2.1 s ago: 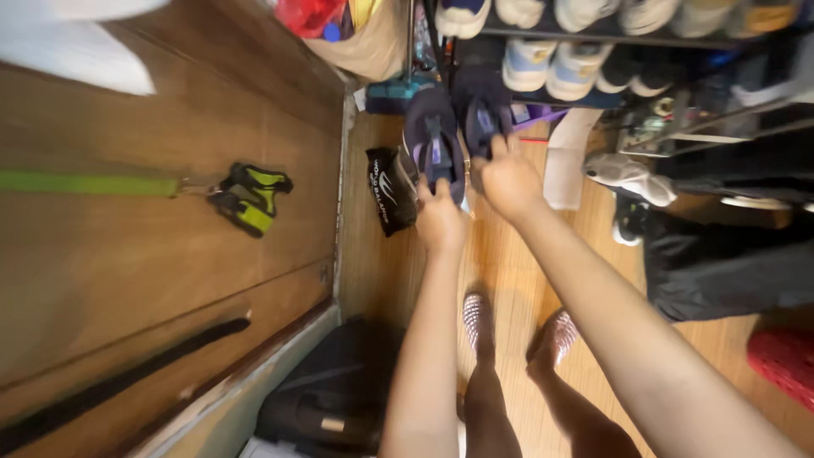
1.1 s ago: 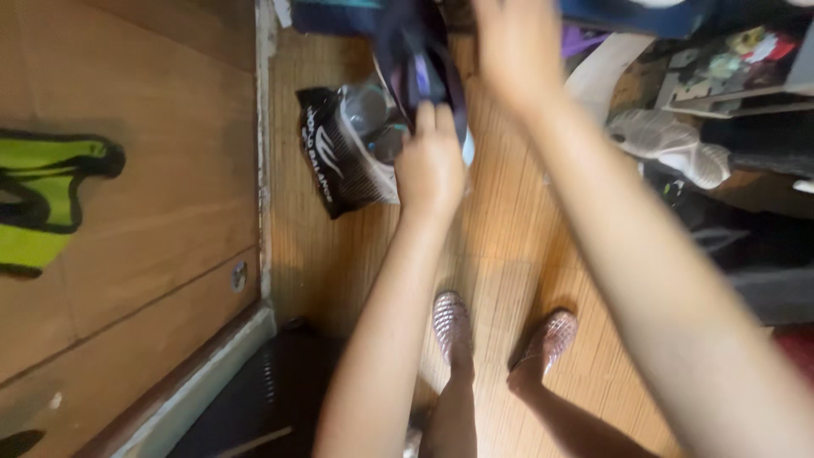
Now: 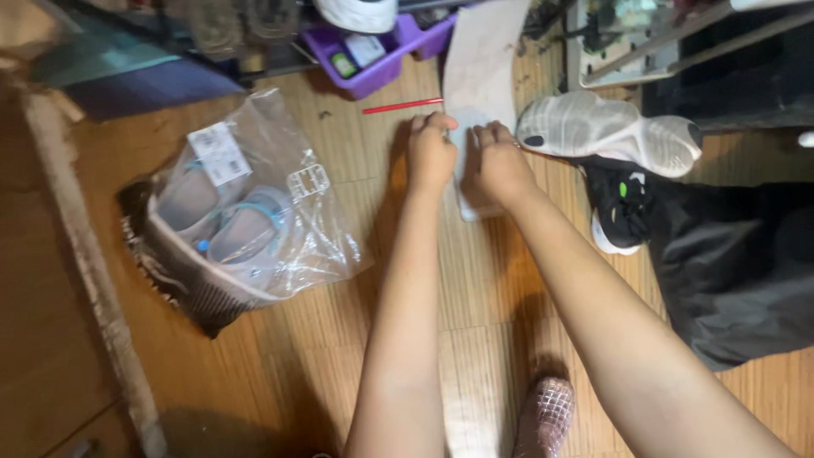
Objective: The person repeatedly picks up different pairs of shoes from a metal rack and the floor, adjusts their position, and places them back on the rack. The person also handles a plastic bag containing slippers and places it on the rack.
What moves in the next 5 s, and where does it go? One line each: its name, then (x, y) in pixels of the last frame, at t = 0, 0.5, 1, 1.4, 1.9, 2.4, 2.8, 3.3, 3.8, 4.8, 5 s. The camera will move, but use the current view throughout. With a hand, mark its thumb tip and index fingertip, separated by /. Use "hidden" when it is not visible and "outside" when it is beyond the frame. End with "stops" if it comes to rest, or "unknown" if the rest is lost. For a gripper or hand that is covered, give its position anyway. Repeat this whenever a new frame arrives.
white cloth strip: (481, 102) (449, 90) (385, 139) (385, 139) (398, 182) (351, 209) (408, 182) (418, 187) (453, 201) (543, 254) (524, 294)
purple plastic tray: (382, 53) (382, 53) (395, 65) (386, 59) (398, 20) stops
red pencil: (402, 106) (402, 106) (402, 106) (402, 106) (402, 106) (380, 131) (473, 61) (498, 35) (471, 35) hidden hidden
black sneaker with white sole: (609, 132) (609, 132) (609, 132) (609, 132) (609, 132) (609, 132) (609, 132) (609, 132) (609, 132) (634, 135) (647, 153)
black sneaker with white sole: (619, 207) (619, 207) (619, 207) (619, 207) (619, 207) (619, 207) (619, 207) (619, 207) (619, 207) (595, 196) (572, 194)
left hand: (446, 143)/(452, 126) (444, 122)/(431, 97) (382, 113)/(364, 91) (381, 133)/(367, 88) (397, 170)/(392, 163) (390, 170)/(389, 165) (419, 132)/(415, 118) (431, 128)/(428, 120) (454, 137)/(452, 128) (583, 217)/(576, 207) (563, 214)/(552, 211)
right hand: (481, 167)/(478, 129) (462, 126)/(470, 90) (421, 98)/(442, 47) (408, 77)/(427, 55) (439, 141)/(431, 110) (427, 135)/(429, 123) (490, 37)/(486, 31) outside (474, 59)/(471, 24) (618, 183)/(687, 135) (614, 195)/(686, 134)

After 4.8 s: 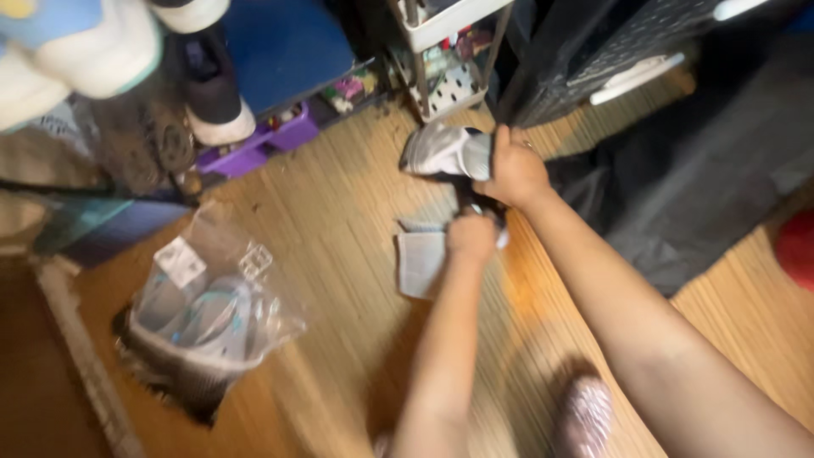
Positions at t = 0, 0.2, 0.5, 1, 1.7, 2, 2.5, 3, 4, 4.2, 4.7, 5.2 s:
white cloth strip: (424, 261) (387, 287) outside hidden hidden hidden hidden hidden hidden hidden hidden hidden
black sneaker with white sole: (452, 153) (429, 163) (316, 216) hidden hidden hidden hidden hidden hidden hidden hidden hidden
black sneaker with white sole: (481, 206) (444, 211) (355, 281) hidden hidden outside hidden hidden hidden hidden hidden outside
left hand: (488, 226)/(483, 221) (454, 229)/(451, 231) (392, 279)/(381, 286) unknown
right hand: (478, 188)/(500, 135) (446, 196)/(466, 137) (328, 240)/(335, 186) unknown

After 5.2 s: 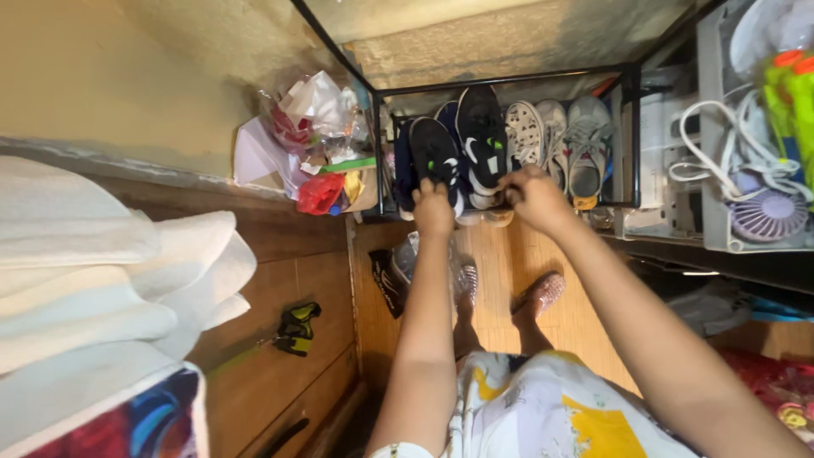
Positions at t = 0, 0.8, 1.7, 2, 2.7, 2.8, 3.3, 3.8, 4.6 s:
black sneaker with white sole: (435, 155) (577, 123) (581, 121) (570, 127) (562, 117) (564, 123) (534, 152) (533, 161) (534, 165)
left hand: (446, 205)/(447, 192) (540, 184)/(530, 161) (557, 170)/(522, 143) (546, 177)/(510, 152) (538, 169)/(512, 144) (540, 170)/(522, 140) (523, 159)/(518, 159) (500, 131)/(506, 142) (542, 119)/(542, 114)
right hand: (509, 193)/(504, 181) (558, 161)/(557, 152) (610, 132)/(617, 136) (620, 107)/(623, 103) (565, 160)/(554, 145) (569, 155)/(554, 143) (560, 164)/(564, 147) (588, 130)/(584, 123) (525, 162)/(529, 158)

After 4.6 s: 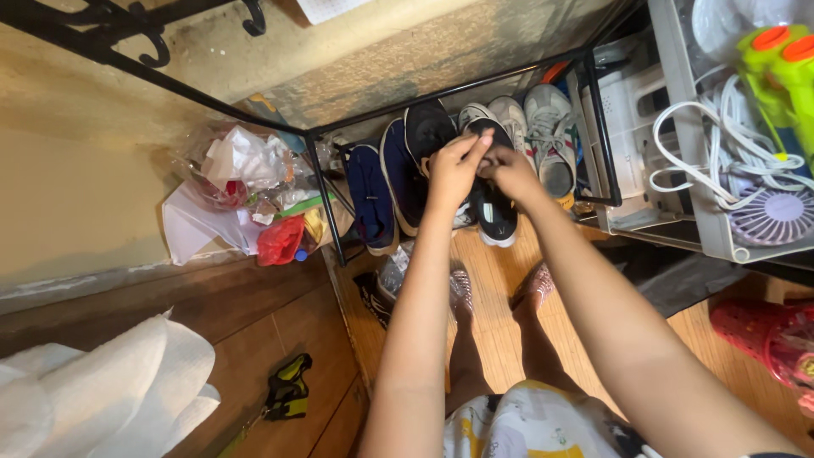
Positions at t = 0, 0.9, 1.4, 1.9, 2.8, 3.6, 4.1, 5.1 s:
left hand: (486, 140)/(486, 131) (488, 147)/(493, 145) (446, 160)/(436, 165) (474, 182)/(460, 180) (486, 195)/(483, 187) (482, 189)/(469, 185) (462, 179)/(462, 177) (493, 161)/(493, 153)
right hand: (482, 174)/(485, 168) (507, 163)/(504, 161) (559, 131)/(554, 145) (521, 164)/(517, 159) (507, 197)/(508, 189) (508, 194)/(514, 181) (519, 176)/(520, 177) (494, 162)/(497, 150)

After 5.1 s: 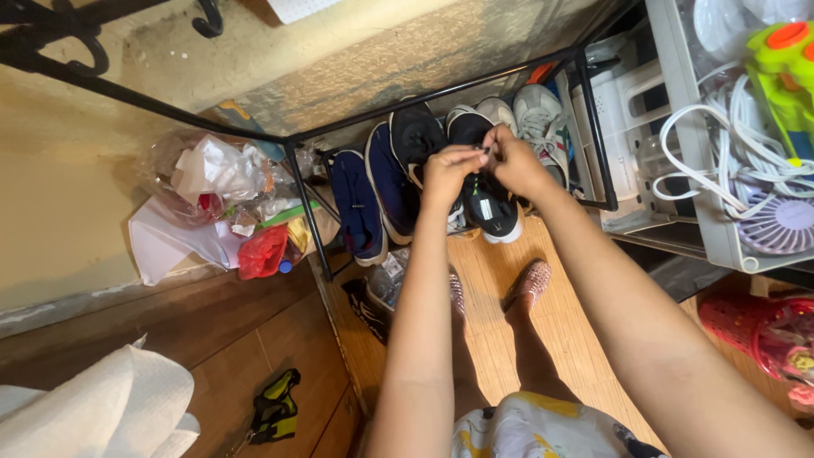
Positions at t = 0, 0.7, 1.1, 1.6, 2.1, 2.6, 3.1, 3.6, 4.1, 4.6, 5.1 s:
black sneaker with white sole: (417, 141) (417, 141) (417, 141) (417, 141) (404, 162) (392, 182) (399, 180) (410, 183) (406, 182) (422, 252) (521, 433)
black sneaker with white sole: (483, 182) (483, 174) (482, 175) (480, 172) (470, 168) (470, 154) (474, 150) (474, 150) (474, 150) (487, 184) (552, 343)
left hand: (482, 157)/(482, 149) (472, 155)/(471, 145) (478, 157)/(476, 147) (446, 176)/(438, 155) (427, 217)/(428, 205) (437, 238)/(441, 225) (430, 194)/(426, 182) (420, 190)/(411, 185) (441, 208)/(432, 207) (461, 269)/(454, 251) (528, 383)/(518, 369)
right hand: (483, 159)/(486, 146) (494, 162)/(491, 156) (486, 161)/(489, 154) (511, 163)/(518, 154) (479, 199)/(478, 184) (440, 192)/(435, 166) (444, 195)/(444, 174) (463, 164)/(471, 167) (463, 201)/(471, 194) (491, 255)/(498, 238) (560, 372)/(561, 348)

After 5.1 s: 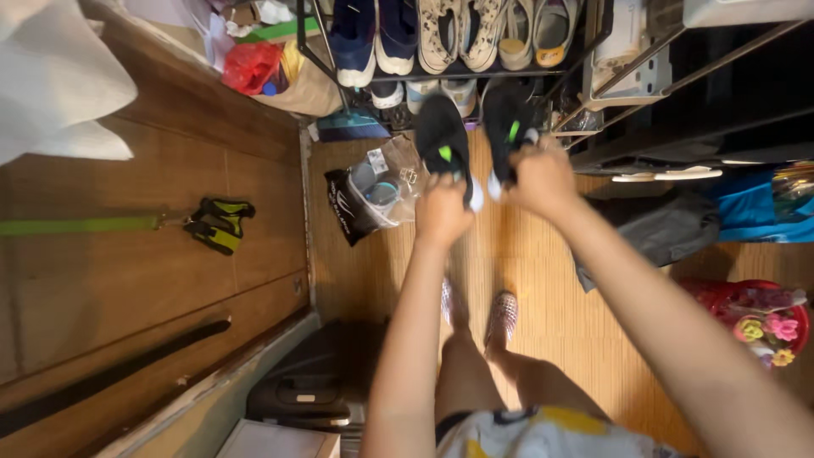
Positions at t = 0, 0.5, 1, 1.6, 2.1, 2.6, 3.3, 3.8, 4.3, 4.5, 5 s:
black sneaker with white sole: (444, 146) (474, 159) (476, 112) (462, 120) (462, 120) (462, 120) hidden hidden hidden hidden hidden
black sneaker with white sole: (509, 131) (511, 154) (503, 113) (481, 120) (481, 120) (481, 120) hidden hidden hidden hidden hidden
plastic bag containing slippers: (373, 191) (373, 191) (373, 191) (373, 191) (373, 190) (407, 191) (405, 165) (460, 13) outside outside outside
left hand: (468, 205)/(463, 190) (473, 194)/(477, 189) (485, 121)/(489, 105) (426, 232)/(421, 222) (413, 235)/(411, 227) (394, 214)/(393, 218) (372, 188)/(382, 206) outside outside outside outside
right hand: (505, 193)/(514, 168) (506, 192)/(510, 177) (503, 127)/(503, 111) (442, 212)/(435, 195) (432, 211)/(427, 207) (413, 201)/(410, 196) (424, 165)/(416, 160) outside outside outside outside

